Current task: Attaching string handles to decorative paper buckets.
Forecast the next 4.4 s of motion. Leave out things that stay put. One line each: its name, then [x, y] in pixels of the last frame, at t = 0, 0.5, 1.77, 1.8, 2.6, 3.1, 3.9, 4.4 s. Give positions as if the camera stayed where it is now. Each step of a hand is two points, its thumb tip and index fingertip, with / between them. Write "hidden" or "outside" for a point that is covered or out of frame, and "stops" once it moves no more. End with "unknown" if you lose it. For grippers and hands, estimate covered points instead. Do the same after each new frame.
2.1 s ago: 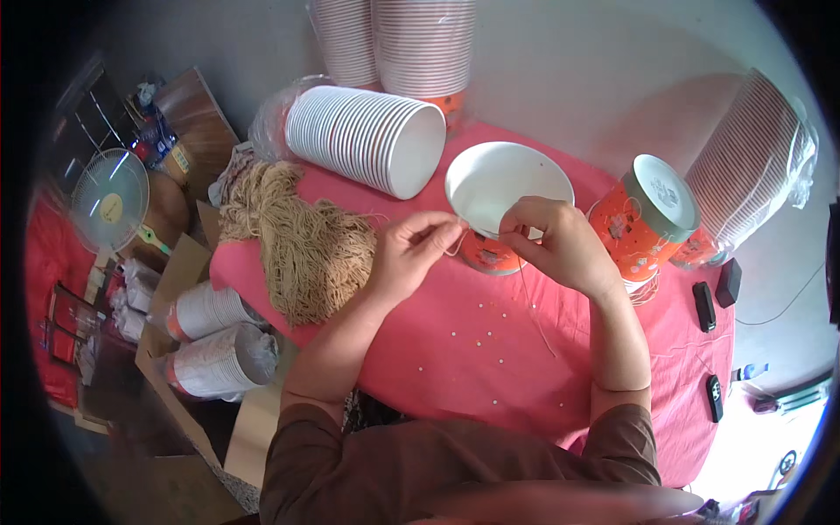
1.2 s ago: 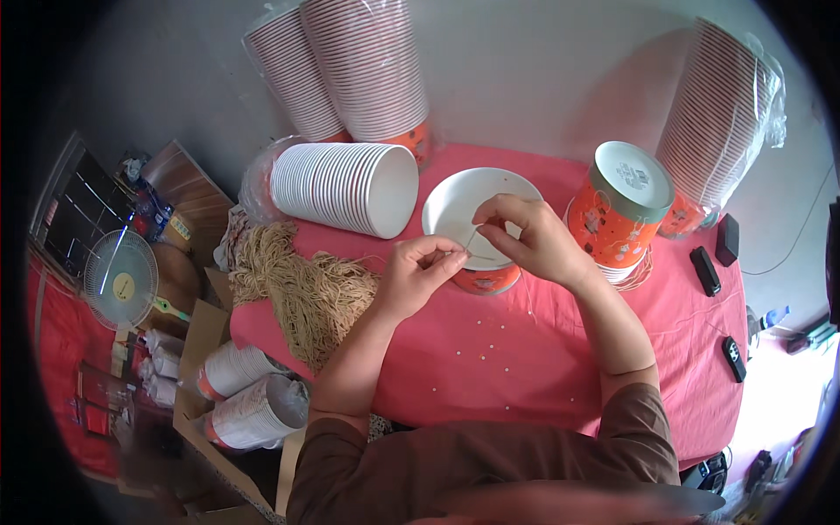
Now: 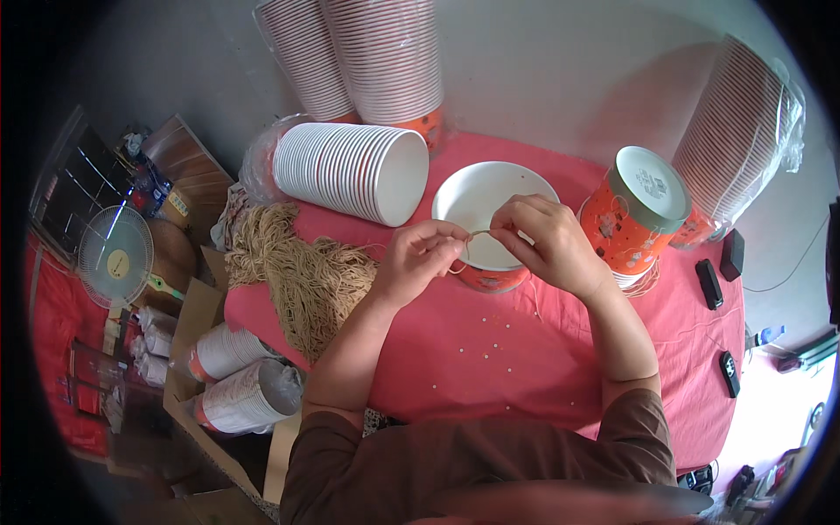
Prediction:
piece of tan string: [480, 234] [477, 258] [476, 262] [476, 261] [467, 254] [468, 248] [472, 248] [475, 252]
right hand: [499, 235]/[505, 227] [485, 251]/[491, 243] [478, 250]/[483, 248] [478, 250]/[484, 248] [465, 265]/[479, 249] [475, 255]/[472, 240] [480, 247]/[480, 239] [481, 242]/[481, 247]

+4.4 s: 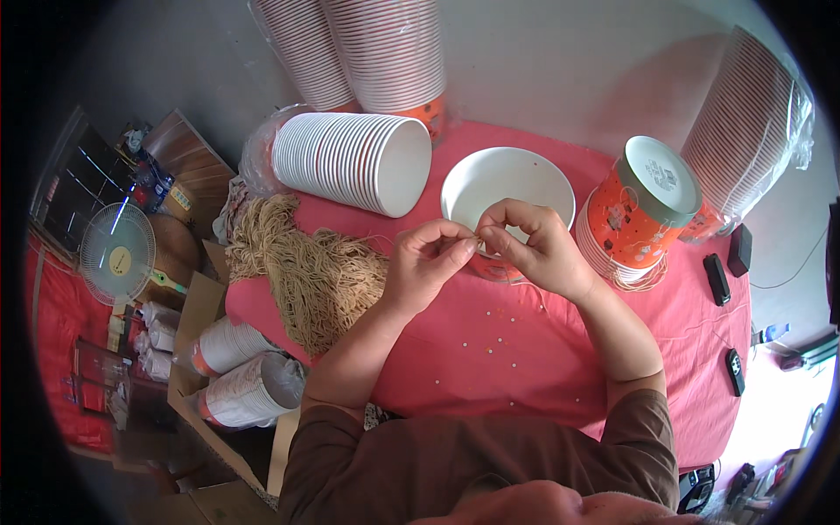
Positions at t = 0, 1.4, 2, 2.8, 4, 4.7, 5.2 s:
piece of tan string: [479, 244] [483, 239] [485, 238] [478, 242] [527, 200] stops
left hand: [471, 242]/[475, 240] [466, 232]/[460, 228] [477, 247]/[471, 238] [465, 249]/[460, 242] [446, 241]/[452, 229] [457, 239]/[456, 232] [495, 276]/[504, 246]
right hand: [485, 234]/[485, 239] [494, 248]/[509, 238] [493, 242]/[498, 230] [491, 253]/[495, 238] [555, 191]/[560, 185] [561, 194]/[562, 194] [550, 193]/[555, 176]

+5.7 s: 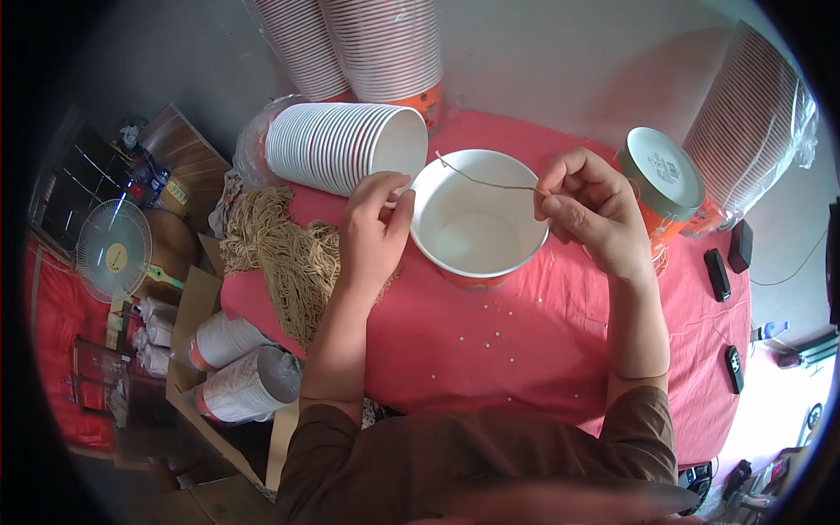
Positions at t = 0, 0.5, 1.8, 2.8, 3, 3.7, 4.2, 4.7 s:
orange paper bucket with white inside: [479, 217] [472, 214] [472, 214] [497, 191] [523, 180] [527, 180] [527, 179] [517, 191]
piece of tan string: [518, 188] [517, 211] [467, 245] [485, 206] [510, 172] [525, 174] [526, 175] [515, 188]
left hand: [414, 194]/[409, 182] [494, 289]/[504, 288] [461, 254]/[458, 239] [476, 254]/[473, 242] [470, 252]/[478, 245] [466, 255]/[476, 245] [467, 255]/[477, 245] [464, 248]/[471, 233]
right hand: [547, 200]/[545, 187] [541, 205]/[538, 193] [505, 238]/[499, 230] [524, 236]/[524, 229] [526, 238]/[530, 232] [521, 251]/[528, 241] [516, 254]/[523, 246] [506, 273]/[505, 255]

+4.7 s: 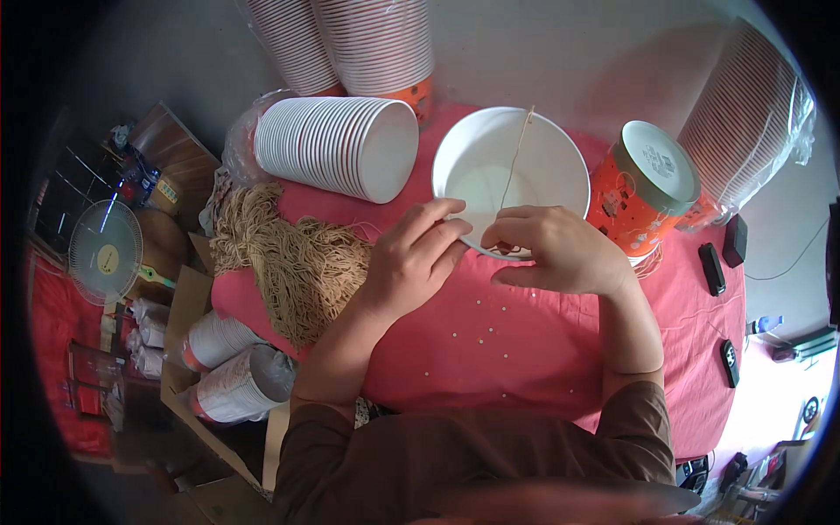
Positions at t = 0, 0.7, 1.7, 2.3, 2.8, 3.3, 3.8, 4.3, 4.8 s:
orange paper bucket with white inside: [511, 184] [505, 192] [497, 204] stops
piece of tan string: [509, 181] [506, 188] [490, 224] [484, 228] [476, 229] [468, 226] [466, 228] [473, 228] [472, 233]
left hand: [457, 243]/[464, 227] [472, 262]/[462, 250] [352, 180]/[364, 178] [456, 235]/[462, 230] [470, 254]/[475, 252] [443, 226]/[456, 231] [448, 228]/[459, 234] [457, 243]/[467, 238] [462, 244]/[466, 240]
right hand: [500, 268]/[498, 250] [481, 250]/[482, 234] [484, 274]/[487, 257] [493, 245]/[476, 232] [489, 228]/[475, 210] [478, 250]/[477, 232] [475, 253]/[473, 239] [490, 243]/[488, 233] [485, 248]/[485, 231]

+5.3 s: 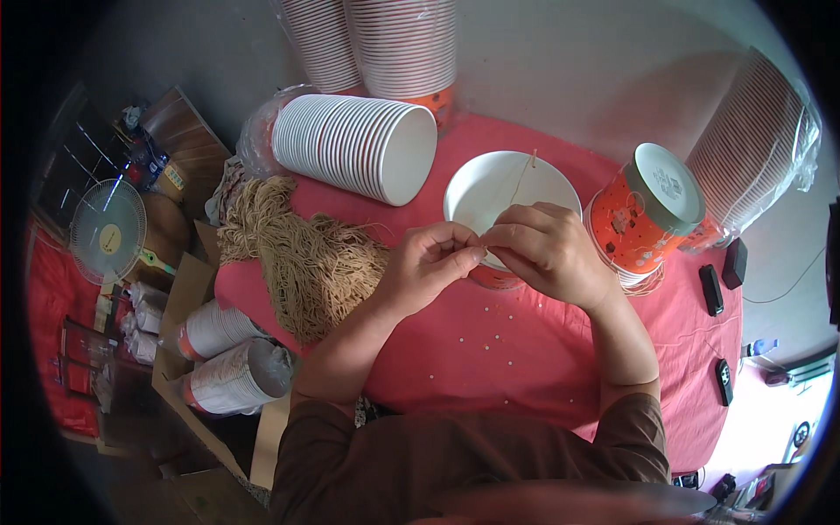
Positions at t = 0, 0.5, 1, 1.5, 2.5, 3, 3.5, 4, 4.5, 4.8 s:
left hand: [478, 254]/[481, 256] [477, 254]/[484, 243] [472, 248]/[476, 249] [473, 255]/[481, 252] [476, 250]/[479, 246] [468, 251]/[466, 249] [461, 244]/[467, 244] [455, 238]/[467, 239] [469, 246]/[471, 239] [462, 237]/[462, 235]
right hand: [499, 255]/[494, 240] [514, 245]/[520, 232] [516, 250]/[520, 240] [498, 252]/[504, 240] [497, 252]/[495, 253] [486, 254]/[496, 245] [481, 261]/[478, 243] [484, 254]/[480, 237] [495, 247]/[493, 236] [498, 243]/[498, 234]

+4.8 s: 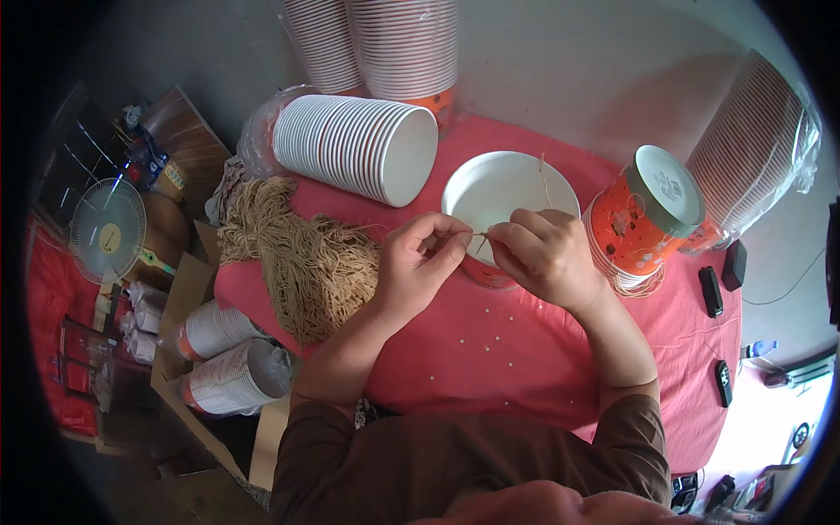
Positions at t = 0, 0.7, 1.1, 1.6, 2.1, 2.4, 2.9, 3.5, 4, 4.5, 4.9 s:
piece of tan string: [483, 236] [490, 234] [495, 235] [485, 246] [526, 208] [528, 206] [529, 207] [534, 204] stops
left hand: [464, 239]/[464, 236] [456, 227]/[456, 226] [468, 234]/[466, 223] [480, 252]/[472, 248] [477, 255]/[472, 251] [476, 256]/[473, 251] [481, 258]/[480, 253] [477, 252]/[472, 249] [477, 248]/[476, 242] stops
right hand: [499, 244]/[499, 236] [505, 248]/[511, 233] [511, 240]/[516, 230] [503, 256]/[501, 244] [564, 191]/[569, 183] [567, 181]/[572, 178] [566, 184]/[572, 181] [576, 179]/[582, 177] [577, 180]/[581, 176] unknown

